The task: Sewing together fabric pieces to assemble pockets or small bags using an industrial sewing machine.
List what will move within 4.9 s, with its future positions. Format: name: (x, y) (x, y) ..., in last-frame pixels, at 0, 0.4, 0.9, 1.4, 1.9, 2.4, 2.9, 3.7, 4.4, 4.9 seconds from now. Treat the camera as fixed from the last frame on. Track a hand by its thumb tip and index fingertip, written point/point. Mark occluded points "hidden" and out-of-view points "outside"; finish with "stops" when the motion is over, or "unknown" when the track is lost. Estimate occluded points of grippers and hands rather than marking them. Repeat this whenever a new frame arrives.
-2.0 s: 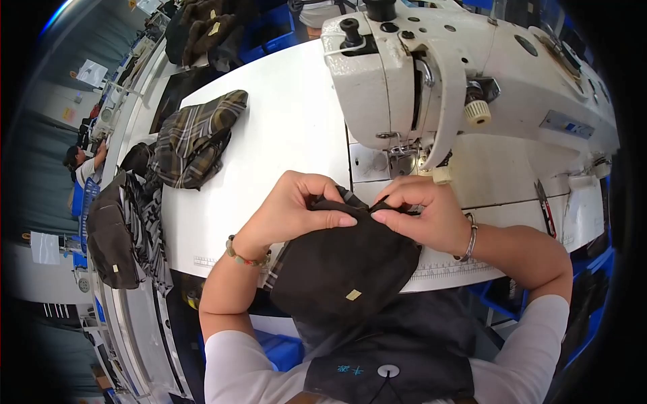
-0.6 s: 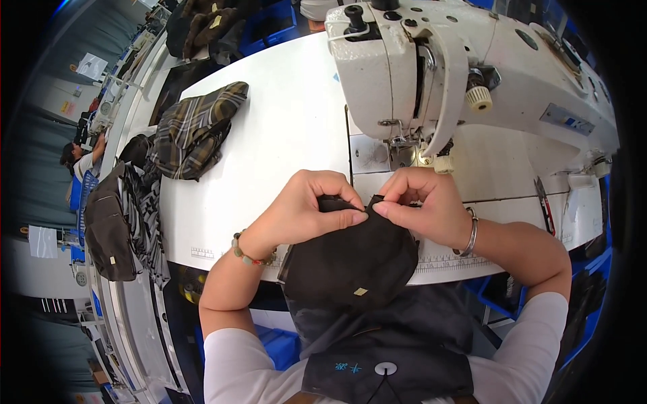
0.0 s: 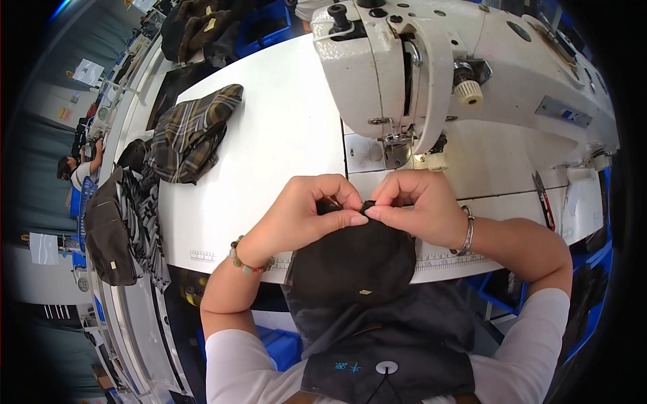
dark brown fabric pouch with plaid side: (352, 255) (352, 254) (326, 248) (332, 249) (331, 253) (307, 252) (314, 195) (311, 176) stops
left hand: (359, 222)/(355, 209) (361, 220)/(357, 212) (325, 196)/(318, 192) (322, 204)/(313, 200) (322, 212)/(315, 210) (342, 185)/(336, 183) (372, 146)/(379, 123) (333, 203)/(364, 175) (356, 175)/(359, 166) (357, 176)/(370, 162)
right hand: (372, 213)/(382, 213) (373, 213)/(381, 212) (371, 221)/(380, 216) (367, 225)/(388, 210) (370, 240)/(375, 230) (387, 240)/(374, 237) (392, 200)/(386, 186) (391, 199)/(394, 193) (388, 215)/(383, 201) (394, 215)/(388, 201)

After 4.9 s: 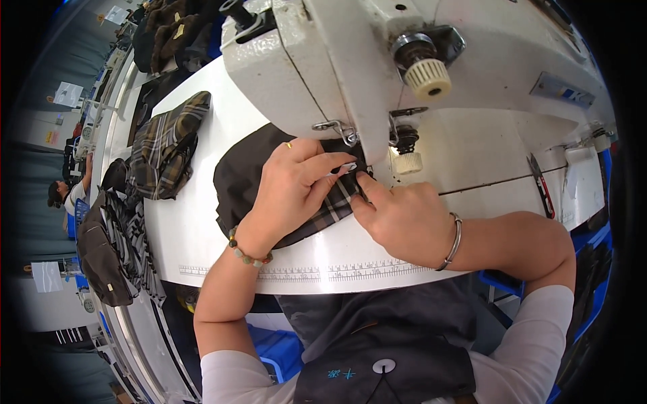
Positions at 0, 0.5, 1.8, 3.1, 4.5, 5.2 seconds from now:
dark brown fabric pouch with plaid side: (286, 185) (285, 182) (285, 182) (283, 175) (284, 174) (301, 206)
left hand: (331, 176)/(343, 160) (330, 187)/(348, 168) (341, 191)/(360, 177) (345, 173)/(357, 155) (335, 183)/(347, 156) (318, 207)/(339, 171)
right hand: (375, 214)/(367, 199) (375, 222)/(365, 206) (376, 233)/(370, 214) (376, 210)/(369, 191) (362, 204)/(369, 190) (359, 238)/(357, 222)

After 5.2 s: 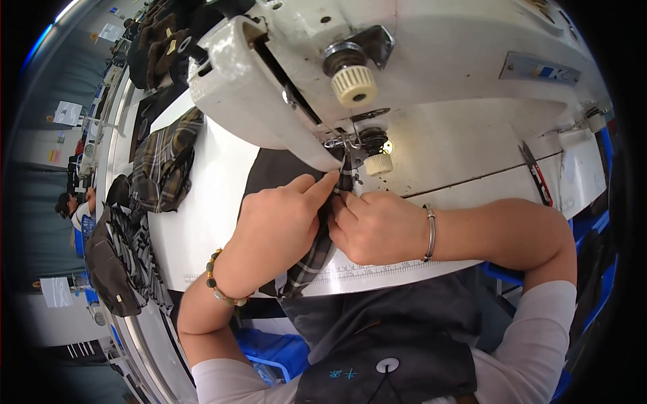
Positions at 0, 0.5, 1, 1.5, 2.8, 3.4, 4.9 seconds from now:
dark brown fabric pouch with plaid side: (293, 212) (303, 218) (301, 215) (302, 208) (303, 203) (304, 205) (293, 169)
left hand: (308, 212)/(327, 176) (333, 215)/(349, 183) (329, 195)/(346, 161) (329, 226)/(351, 192) (328, 229)/(326, 214) (335, 250)/(353, 223) (324, 195)/(337, 177)
right hand: (353, 240)/(349, 224) (361, 251)/(360, 236) (361, 225)/(358, 206) (363, 243)/(357, 216) (362, 271)/(363, 248) (365, 282)/(366, 260) (357, 238)/(349, 216)

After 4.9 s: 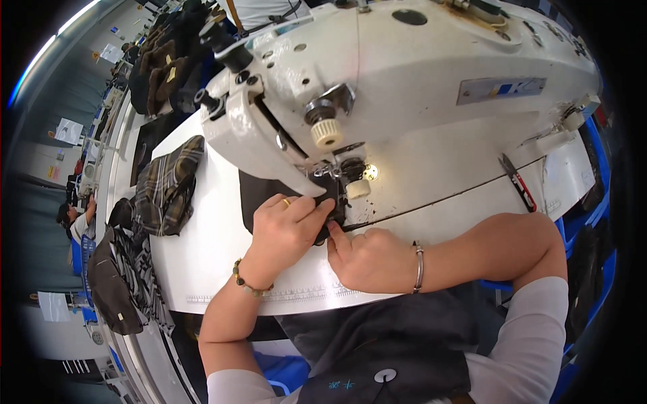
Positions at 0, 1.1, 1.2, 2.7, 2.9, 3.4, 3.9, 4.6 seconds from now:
dark brown fabric pouch with plaid side: (288, 197) (278, 184) (278, 184) (272, 184) (272, 184) (266, 189) (269, 209) (266, 205)
left hand: (317, 220)/(328, 203) (314, 199)/(323, 189) (314, 198)/(322, 188) (318, 208)/(330, 193) (321, 209)/(330, 195) (324, 205)/(329, 186) (324, 226)/(336, 207) (327, 218)/(336, 196)
right hand: (350, 258)/(341, 238) (346, 235)/(335, 215) (345, 235)/(335, 215) (353, 232)/(339, 215) (351, 236)/(344, 218) (349, 229)/(342, 215) (347, 245)/(346, 235) (348, 234)/(349, 227)

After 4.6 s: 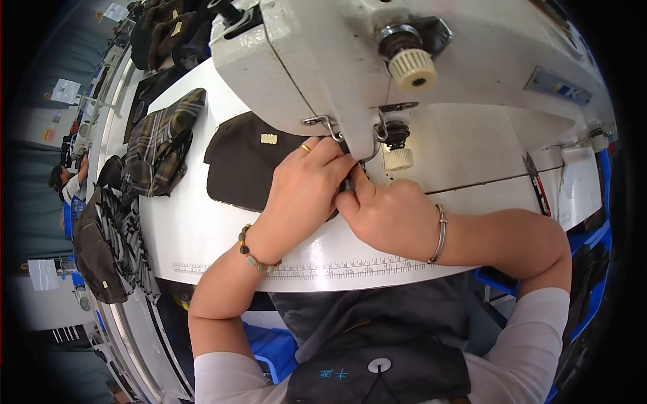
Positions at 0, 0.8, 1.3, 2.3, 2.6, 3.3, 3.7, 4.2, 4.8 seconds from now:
dark brown fabric pouch with plaid side: (271, 165) (278, 191) (312, 262) (314, 252) (318, 253) (315, 251) (316, 251) (306, 248) (282, 204)
left hand: (338, 187)/(352, 163) (315, 176)/(299, 156) (319, 216)/(314, 188) (326, 221)/(324, 202) (328, 226)/(328, 209) (322, 220)/(328, 206) (324, 219)/(327, 205) (313, 215)/(320, 202) (322, 150)/(309, 136)
right hand: (360, 207)/(362, 199) (343, 206)/(357, 191) (344, 224)/(355, 197) (345, 221)/(358, 214) (346, 219)/(360, 213) (345, 221)/(356, 213) (341, 220)/(360, 214) (338, 209)/(349, 205) (360, 200)/(345, 187)

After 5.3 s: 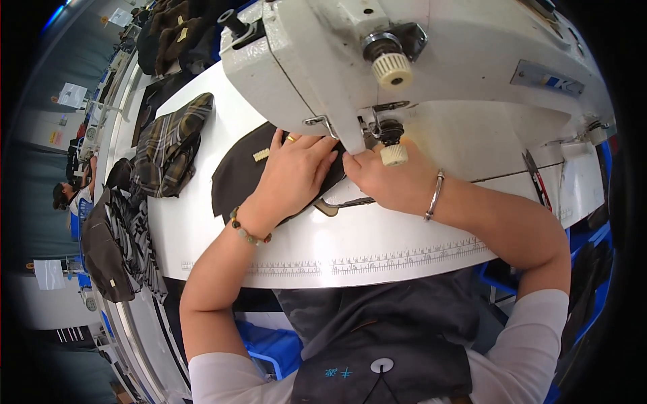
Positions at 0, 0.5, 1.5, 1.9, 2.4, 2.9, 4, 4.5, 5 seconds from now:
dark brown fabric pouch with plaid side: (278, 174) (281, 159) (278, 165) (282, 179) (304, 206) (308, 205) (307, 211) (310, 209) (311, 191)
left hand: (329, 157)/(338, 139) (347, 155)/(339, 146) (338, 171)/(345, 153) (340, 175)/(347, 159) (351, 218)/(352, 176) (340, 287)/(338, 270) (307, 279)/(317, 265) (338, 257)/(356, 228) (349, 219)/(365, 188)
right hand: (365, 179)/(366, 172) (370, 181)/(368, 172) (374, 191)/(364, 172) (373, 195)/(361, 172) (380, 214)/(371, 193) (377, 227)/(382, 225) (357, 285)/(357, 274) (364, 289)/(366, 273) (370, 259)/(369, 238)

